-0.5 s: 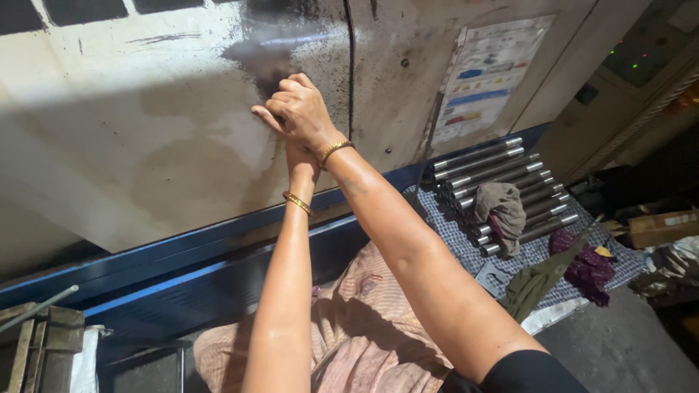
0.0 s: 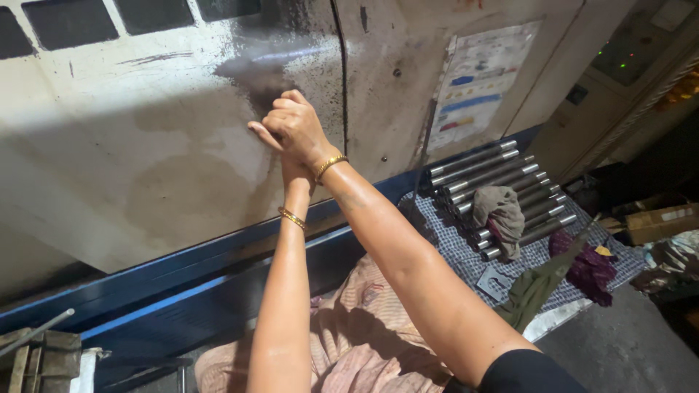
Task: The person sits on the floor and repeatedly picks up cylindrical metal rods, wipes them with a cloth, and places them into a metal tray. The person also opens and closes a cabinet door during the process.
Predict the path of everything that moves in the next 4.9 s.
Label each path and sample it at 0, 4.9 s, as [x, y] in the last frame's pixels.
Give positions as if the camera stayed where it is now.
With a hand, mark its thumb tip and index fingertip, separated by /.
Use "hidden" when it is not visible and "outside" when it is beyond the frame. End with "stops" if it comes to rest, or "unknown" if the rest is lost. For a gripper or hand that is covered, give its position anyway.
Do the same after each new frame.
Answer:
cream metal cabinet door with windows: [180, 129] [151, 113]
left hand: [314, 122]/[293, 99] [204, 6]/outside
right hand: [253, 125]/[268, 130] outside

